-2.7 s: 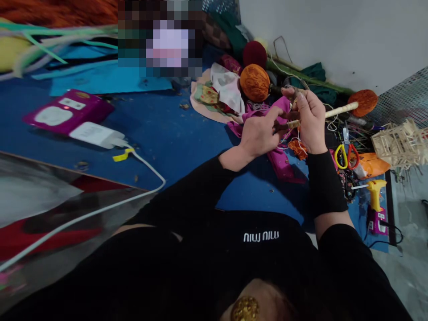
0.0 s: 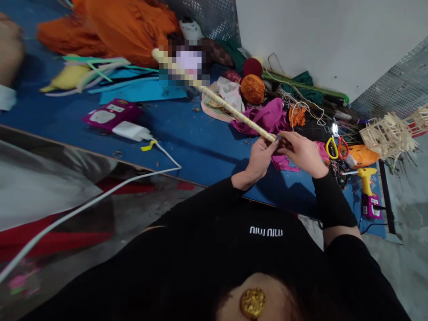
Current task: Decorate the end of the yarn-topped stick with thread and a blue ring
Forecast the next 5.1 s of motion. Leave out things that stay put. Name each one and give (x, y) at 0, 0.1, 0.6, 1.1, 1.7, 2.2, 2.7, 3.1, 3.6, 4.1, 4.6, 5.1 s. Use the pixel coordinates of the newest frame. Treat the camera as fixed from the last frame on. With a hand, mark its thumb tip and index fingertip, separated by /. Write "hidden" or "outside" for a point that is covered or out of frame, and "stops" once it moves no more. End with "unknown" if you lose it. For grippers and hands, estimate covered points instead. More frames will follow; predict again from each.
wrapped stick with orange yarn top and blue loop: (207, 92) (203, 103) (225, 125) (226, 126) (241, 118) (240, 125) (237, 116) (236, 118) (241, 124) (240, 126) (237, 117) (235, 117)
cream thread: hidden hidden (282, 143) (287, 145) (299, 140) (310, 134) (297, 130) (295, 134) (303, 136) (299, 138) stops
left hand: (283, 141)/(276, 138) (283, 142)/(276, 139) (287, 154)/(284, 150) (282, 139)/(284, 143) (293, 123)/(298, 126) (295, 138)/(301, 141) (294, 121)/(299, 123) (294, 125)/(290, 130) (295, 140)/(297, 145) (295, 140)/(293, 145) (297, 125)/(290, 132) (296, 127)/(288, 136)
right hand: (279, 149)/(276, 137) (281, 147)/(278, 141) (285, 142)/(282, 143) (286, 141)/(283, 142) (299, 136)/(300, 127) (316, 127)/(319, 137) (295, 141)/(294, 151) (293, 135)/(292, 142) (305, 129)/(308, 136) (299, 135)/(300, 143) (302, 142)/(302, 146) (296, 133)/(292, 140)

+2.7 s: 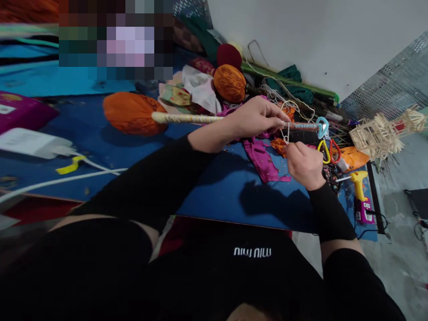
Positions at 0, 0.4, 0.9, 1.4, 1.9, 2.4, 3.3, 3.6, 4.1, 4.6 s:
wrapped stick with orange yarn top and blue loop: (211, 119) (209, 122) (217, 129) (216, 130) (211, 121) (208, 120) (204, 125) (206, 119) (206, 123) (207, 129)
left hand: (284, 125)/(289, 126) (284, 129)/(279, 135) (286, 147)/(288, 152) (285, 146)/(282, 150) (287, 130)/(279, 137) (287, 132)/(277, 142) (285, 134)/(285, 136) (285, 132)/(284, 133) (284, 137)/(283, 142) (283, 151)/(285, 155)
right hand: (286, 148)/(285, 158) (283, 140)/(282, 148) (297, 133)/(300, 140) (290, 141)/(291, 148) (294, 148)/(293, 152) (286, 137)/(281, 144) (291, 144)/(287, 148) (287, 143)/(284, 143) (285, 138)/(284, 143) (291, 140)/(293, 147)

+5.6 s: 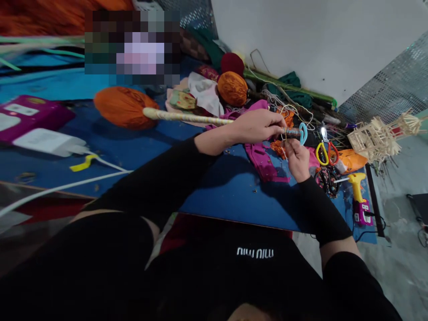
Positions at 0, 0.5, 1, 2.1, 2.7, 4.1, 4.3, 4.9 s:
wrapped stick with orange yarn top and blue loop: (203, 119) (208, 129) (209, 132) (204, 124) (207, 132) (207, 132) (207, 132) (204, 123)
cream thread: (284, 138) (288, 146) (286, 143) (293, 154) (287, 147) (290, 150) (290, 151) (295, 148)
left hand: (282, 131)/(282, 133) (284, 153)/(283, 153) (282, 152)/(283, 154) (287, 141)/(288, 141) (283, 157)/(283, 159) (287, 158)/(284, 158) (286, 159)/(281, 160) (291, 139)/(290, 140)
right hand: (287, 142)/(282, 146) (289, 142)/(292, 149) (289, 144)/(290, 151) (295, 137)/(297, 146) (288, 141)/(294, 153) (292, 144)/(298, 154) (292, 145)/(297, 155) (299, 149)/(297, 155)

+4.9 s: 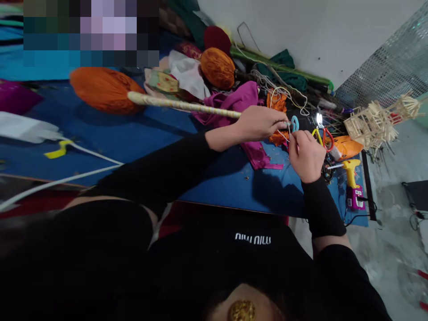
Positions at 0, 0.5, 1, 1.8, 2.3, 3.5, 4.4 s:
wrapped stick with orange yarn top and blue loop: (187, 106) (184, 104) (187, 114) (189, 116) (186, 115) (184, 110) (186, 112)
cream thread: (287, 134) (283, 128) (286, 142) (288, 142) (288, 140) (289, 147) (288, 140)
left hand: (284, 124)/(284, 126) (284, 121)/(282, 121) (282, 142)/(281, 143) (282, 145)/(286, 146) (283, 140)/(288, 140) (283, 135)/(284, 139) (283, 138)/(288, 139)
right hand: (291, 134)/(290, 141) (286, 129)/(281, 138) (285, 127)/(291, 140) (290, 135)/(294, 143) (296, 131)/(297, 140) (287, 130)/(291, 139) (292, 131)/(291, 137)

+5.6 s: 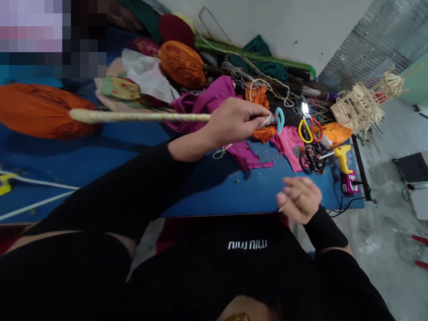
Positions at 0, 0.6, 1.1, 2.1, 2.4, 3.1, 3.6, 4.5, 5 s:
wrapped stick with orange yarn top and blue loop: (150, 117) (147, 113) (132, 104) (126, 104) stops
cream thread: (244, 136) (238, 140) (235, 136) stops
yellow hot glue gun: (342, 156) (344, 152) (307, 172) (283, 160) (284, 161) (285, 161) (288, 161) (287, 161) (291, 159)
right hand: (277, 184)/(278, 188) (342, 160)/(348, 156) (299, 178)/(296, 172) (277, 164)/(285, 157) (274, 165)/(286, 158) (274, 163)/(286, 158) (278, 164)/(290, 158) (276, 164)/(288, 158) (282, 164)/(291, 160)

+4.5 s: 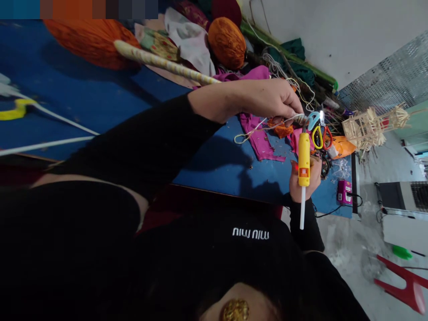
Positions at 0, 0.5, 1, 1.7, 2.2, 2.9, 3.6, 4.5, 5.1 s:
wrapped stick with orange yarn top and blue loop: (179, 70) (179, 68) (192, 78) (185, 78) (184, 84) (185, 85) (189, 84) (203, 94) (196, 89)
cream thread: (259, 126) (259, 126) (262, 127) (255, 130) (293, 122) (304, 123) (300, 127) (285, 146) (288, 144)
yellow hot glue gun: (304, 160) (306, 159) (344, 169) (346, 167) (349, 164) stops
left hand: (290, 121)/(295, 127) (290, 120)/(296, 125) (289, 113)/(293, 117) (294, 107)/(302, 105) (289, 112)/(298, 108) (291, 113)/(300, 109) (291, 113)/(294, 111) (284, 145)/(281, 152) (292, 131)/(296, 132)
right hand: (291, 161)/(301, 158) (295, 162)/(303, 160) (337, 175)/(344, 169) (336, 155)/(336, 153) (294, 124)/(294, 128) (304, 123)/(298, 133) (301, 125)/(295, 136) (293, 125)/(295, 141) (303, 131)/(301, 136)

